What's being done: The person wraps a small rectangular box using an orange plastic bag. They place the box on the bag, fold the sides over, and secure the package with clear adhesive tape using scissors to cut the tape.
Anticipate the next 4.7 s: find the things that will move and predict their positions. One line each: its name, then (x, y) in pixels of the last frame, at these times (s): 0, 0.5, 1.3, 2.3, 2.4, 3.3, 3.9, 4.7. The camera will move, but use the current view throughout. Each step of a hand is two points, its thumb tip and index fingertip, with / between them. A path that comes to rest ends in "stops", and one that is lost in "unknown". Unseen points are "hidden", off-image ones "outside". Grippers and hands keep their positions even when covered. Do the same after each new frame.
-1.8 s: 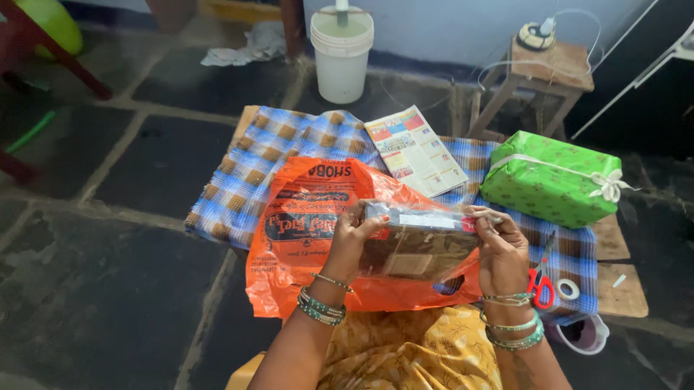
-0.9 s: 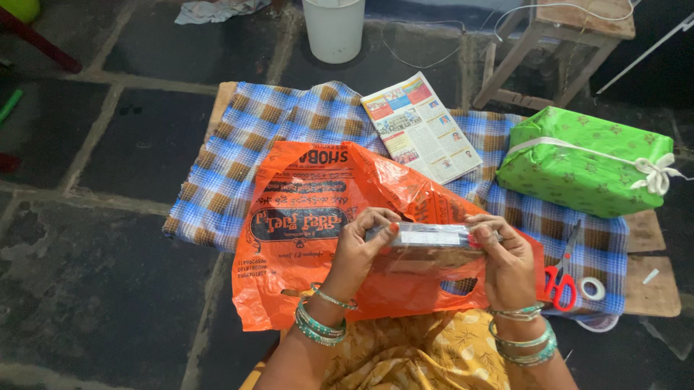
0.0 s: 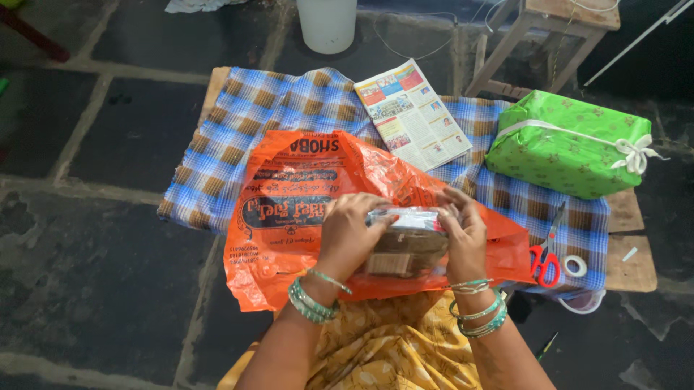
small rectangular box in clear plastic: (406, 238) (419, 204) (416, 207) (413, 201) (413, 201) (409, 216) stops
roll of clear adhesive tape: (575, 265) (575, 265) (575, 265) (558, 269) (560, 269) (439, 225) (434, 225) (432, 217)
left hand: (390, 218)/(384, 206) (398, 198)/(397, 192) (403, 197)/(412, 183) (400, 197)/(410, 190) (401, 196)/(411, 192) (433, 228)/(434, 218) (433, 243)/(427, 230) (427, 235)/(423, 222)
right hand: (443, 215)/(446, 196) (470, 191)/(463, 192) (429, 194)/(433, 192) (565, 273)/(575, 278) (564, 267)/(576, 271) (446, 233)/(454, 213) (459, 223)/(456, 219) (458, 220)/(453, 217)

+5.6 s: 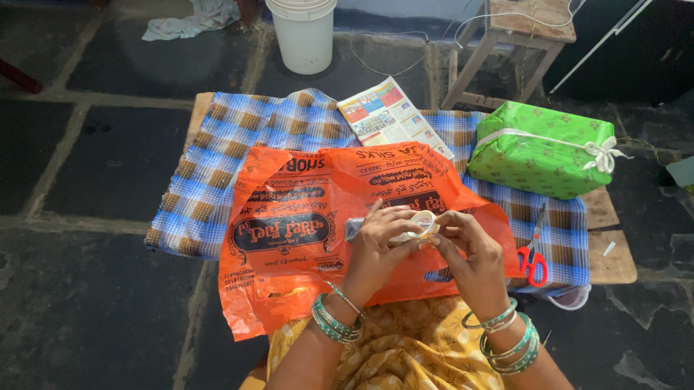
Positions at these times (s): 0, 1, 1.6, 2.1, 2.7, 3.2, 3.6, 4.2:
small rectangular box in clear plastic: (403, 232) (402, 230) (401, 230) (407, 232) (393, 223) (399, 227) (396, 232) (400, 236)
roll of clear adhesive tape: (423, 224) (422, 222) (422, 222) (422, 272) (421, 239) (431, 240) (423, 239) (424, 245)
left hand: (419, 246)/(420, 231) (422, 242)/(419, 228) (427, 242)/(421, 226) (406, 236)/(418, 221) (410, 229)/(412, 209) (413, 229)/(415, 219) (404, 236)/(416, 222) (410, 233)/(417, 226)
right hand: (436, 239)/(440, 221) (435, 235)/(439, 225) (445, 221)/(448, 216) (437, 261)/(435, 248) (429, 224)/(425, 214) (428, 219)/(424, 210) (425, 239)/(426, 220) (458, 247)/(449, 221)

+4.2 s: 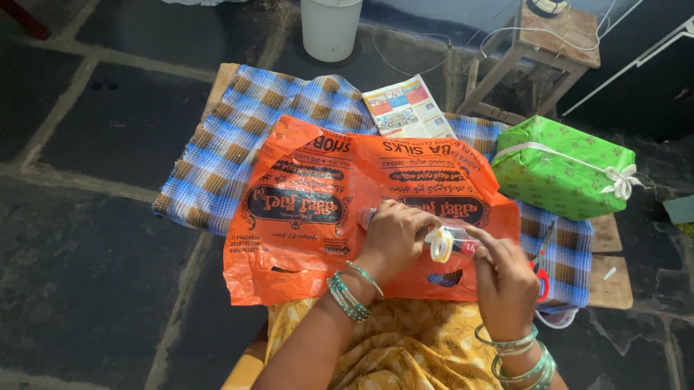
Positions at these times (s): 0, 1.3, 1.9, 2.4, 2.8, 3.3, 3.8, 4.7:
roll of clear adhesive tape: (440, 245) (429, 246) (421, 239) (423, 243) (422, 248) (421, 252) (420, 250) (413, 252)
red-handled scissors: (538, 263) (538, 263) (525, 269) (573, 255) (508, 293) (503, 283) (493, 283) (554, 268)
left hand: (427, 231)/(436, 225) (435, 259)/(431, 256) (425, 254)/(420, 253) (424, 255)/(423, 256) (423, 262)/(419, 261) (422, 266)/(417, 269) (418, 265)/(414, 268) (412, 265)/(407, 268)
right hand: (476, 251)/(470, 224) (457, 248)/(457, 213) (514, 276)/(533, 285) (572, 274)/(555, 271) (549, 308)/(509, 304) (532, 290)/(500, 296) (514, 294)/(496, 298) (504, 230)/(508, 217)

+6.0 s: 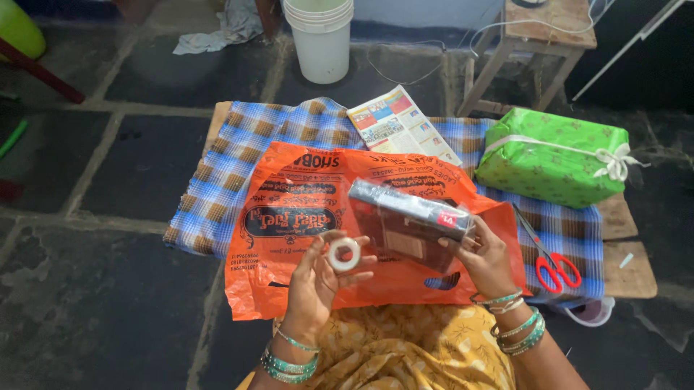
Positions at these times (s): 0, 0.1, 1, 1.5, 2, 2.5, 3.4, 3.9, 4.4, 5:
small rectangular box in clear plastic: (411, 222) (413, 219) (436, 237) (414, 238) (404, 244) (411, 248) stops
roll of clear adhesive tape: (344, 255) (340, 266) (351, 265) (327, 271) hidden hidden hidden hidden hidden hidden
left hand: (316, 241)/(342, 239) (327, 237)/(338, 241) (371, 245)/(368, 222) (341, 245)/(342, 224) (390, 251)/(388, 232) (393, 246)/(392, 232) (399, 251)/(399, 245) (399, 251)/(400, 237) (400, 249)/(403, 246) (403, 248)/(403, 247)
right hand: (441, 242)/(452, 218) (446, 243)/(454, 220) (432, 253)/(430, 214) (417, 245)/(419, 240) (412, 247)/(412, 242) (420, 258)/(420, 247) (425, 257)/(424, 239) (427, 250)/(426, 244) (430, 248)/(427, 242) (430, 256)/(426, 248)

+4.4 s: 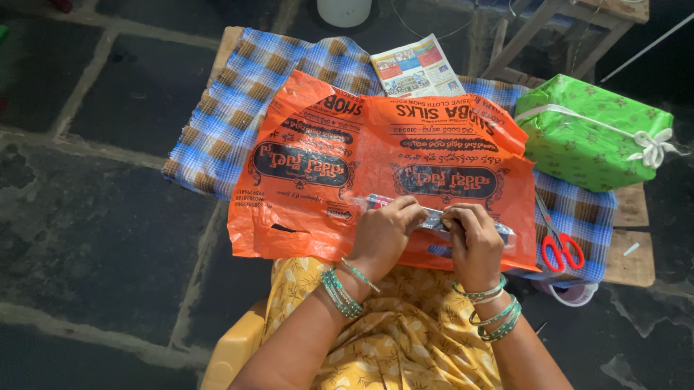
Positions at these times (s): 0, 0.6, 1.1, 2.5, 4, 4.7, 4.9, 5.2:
small rectangular box in clear plastic: (436, 220) (436, 220) (436, 225) (442, 215) (447, 211) (442, 225) stops
roll of clear adhesive tape: hidden hidden (392, 229) (420, 189) (413, 194) (435, 199) stops
left hand: (420, 218)/(424, 216) (424, 217)/(423, 217) (393, 184)/(408, 180) (410, 157)/(419, 162) (408, 170)/(417, 190) (430, 203)/(428, 205) (429, 206)/(432, 179) (430, 220)/(433, 182)
right hand: (452, 221)/(451, 214) (451, 229)/(449, 220) (452, 222)/(452, 207) (445, 225)/(443, 199) (420, 213)/(425, 201) (445, 207)/(446, 184) (440, 214)/(443, 187) (439, 211)/(445, 187)

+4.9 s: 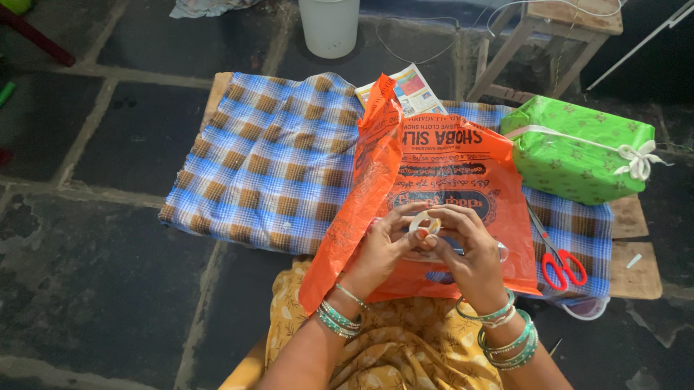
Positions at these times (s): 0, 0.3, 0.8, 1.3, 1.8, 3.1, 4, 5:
left hand: (421, 233)/(423, 205) (425, 246)/(426, 208) (425, 246)/(426, 208) (426, 248)/(426, 210) (428, 250)/(428, 212) (428, 248)/(429, 213) (425, 247)/(427, 213) (430, 251)/(430, 215)
right hand: (434, 241)/(434, 214) (432, 238)/(435, 214) (437, 241)/(445, 221) (440, 243)/(446, 234) (443, 244)/(449, 230) (443, 246)/(446, 229) (441, 243)/(451, 232) (444, 247)/(446, 235)

